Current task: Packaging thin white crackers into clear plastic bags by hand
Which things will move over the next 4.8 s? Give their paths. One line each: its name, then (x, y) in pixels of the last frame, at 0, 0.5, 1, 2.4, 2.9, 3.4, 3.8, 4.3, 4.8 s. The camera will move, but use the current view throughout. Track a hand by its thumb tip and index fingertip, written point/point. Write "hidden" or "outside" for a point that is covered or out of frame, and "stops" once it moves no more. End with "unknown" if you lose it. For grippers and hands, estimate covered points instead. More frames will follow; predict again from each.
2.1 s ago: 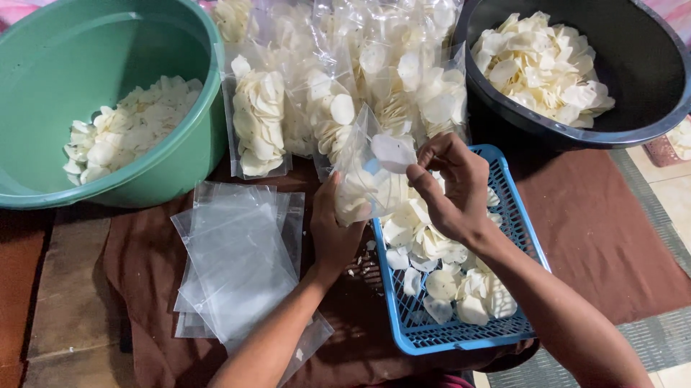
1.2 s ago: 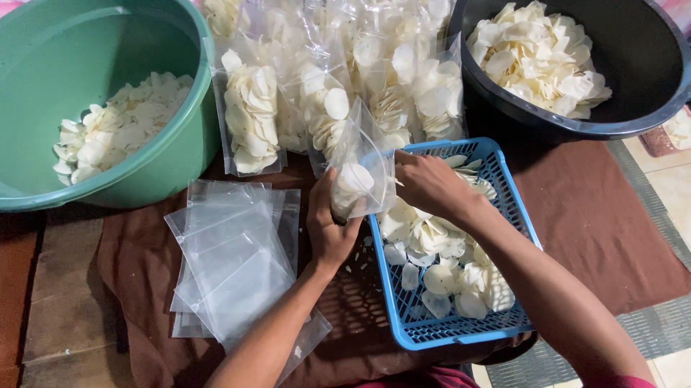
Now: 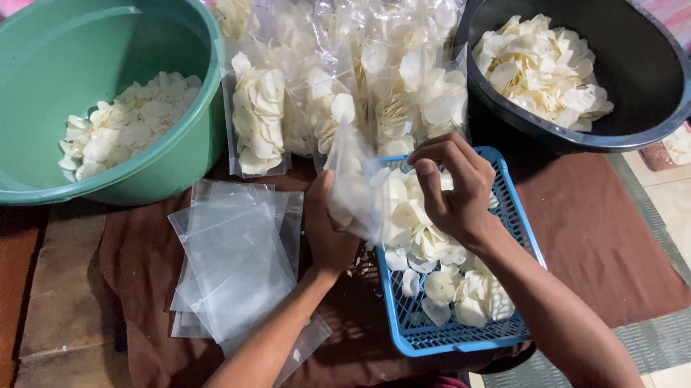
clear plastic bag partly filled with crackers: (354, 185) (345, 169) (356, 168) (361, 171) stops
right hand: (422, 156)/(412, 161) (408, 140)/(418, 151) (448, 198)/(453, 180) (418, 141)/(423, 144) (416, 175)/(420, 175) (426, 142)/(437, 167) (415, 146)/(429, 160) (419, 181)/(424, 182) (428, 142)/(442, 168)

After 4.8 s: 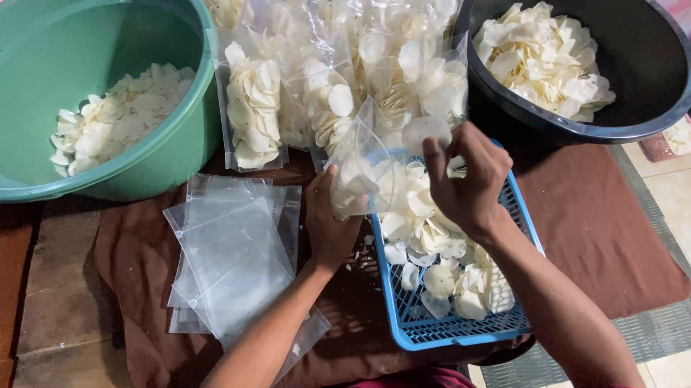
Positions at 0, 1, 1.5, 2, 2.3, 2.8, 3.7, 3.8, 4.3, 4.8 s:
thin white cracker: hidden hidden hidden (422, 124) (404, 131) hidden hidden hidden hidden hidden
thin white cracker: hidden hidden hidden hidden hidden hidden (427, 119) (405, 135) hidden hidden
left hand: (369, 197)/(333, 164) (365, 199)/(333, 166) (364, 198)/(333, 165) (367, 197)/(333, 164) (364, 197)/(332, 162) (366, 199)/(334, 165) (366, 198)/(333, 163) (366, 198)/(334, 162) (360, 197)/(329, 165) (376, 210)/(332, 168)
right hand: (429, 136)/(443, 163) (410, 183)/(414, 173) (398, 190)/(407, 190) (430, 129)/(439, 108) (405, 146)/(401, 146) (412, 143)/(404, 142) (437, 120)/(443, 132) (420, 135)/(429, 149) (417, 138)/(412, 150) (360, 223)/(382, 121)

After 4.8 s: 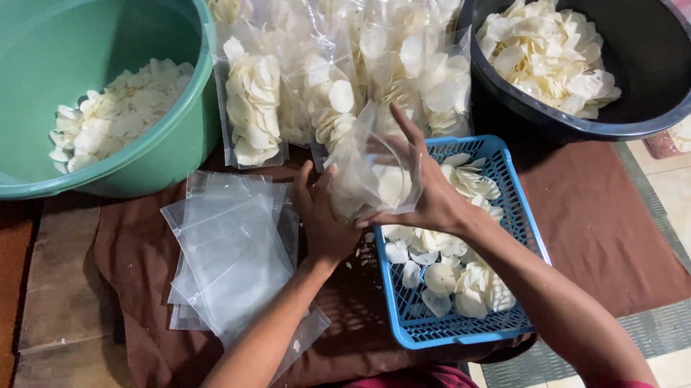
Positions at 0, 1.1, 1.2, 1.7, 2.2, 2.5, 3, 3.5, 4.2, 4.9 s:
clear plastic bag partly filled with crackers: (369, 170) (345, 183) (345, 183) (343, 180) (359, 185) (359, 179) stops
left hand: (376, 208)/(332, 165) (368, 206)/(333, 169) (368, 205)/(333, 168) (368, 204)/(325, 164) (384, 221)/(335, 167) (378, 213)/(328, 160) stops
right hand: (359, 222)/(383, 118) (463, 251)/(447, 185) (448, 235)/(436, 179) (405, 148)/(406, 143) (405, 191)/(405, 175) (413, 151)/(411, 119) (401, 149)/(395, 144) (395, 182)/(399, 179) (398, 161)/(415, 175) (410, 181)/(417, 179)

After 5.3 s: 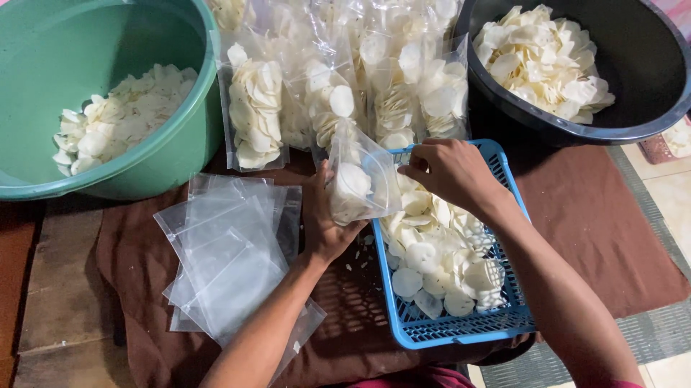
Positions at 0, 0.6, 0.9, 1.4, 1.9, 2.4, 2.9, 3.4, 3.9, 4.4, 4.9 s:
left hand: (377, 215)/(330, 164) (379, 210)/(328, 163) (379, 214)/(331, 162) (378, 215)/(331, 163) (380, 212)/(328, 162) (377, 213)/(331, 163) (379, 215)/(332, 164) (378, 214)/(332, 163) (386, 209)/(332, 161) (386, 213)/(329, 162) (394, 220)/(328, 158)
right hand: (408, 168)/(423, 171) (400, 152)/(398, 155) (421, 165)/(428, 164) (409, 158)/(416, 165) (393, 164)/(412, 173) (407, 177)/(410, 173) (402, 184)/(408, 183) (402, 186)/(405, 185) (423, 148)/(437, 169) (382, 185)/(382, 185) (377, 200)/(374, 203)

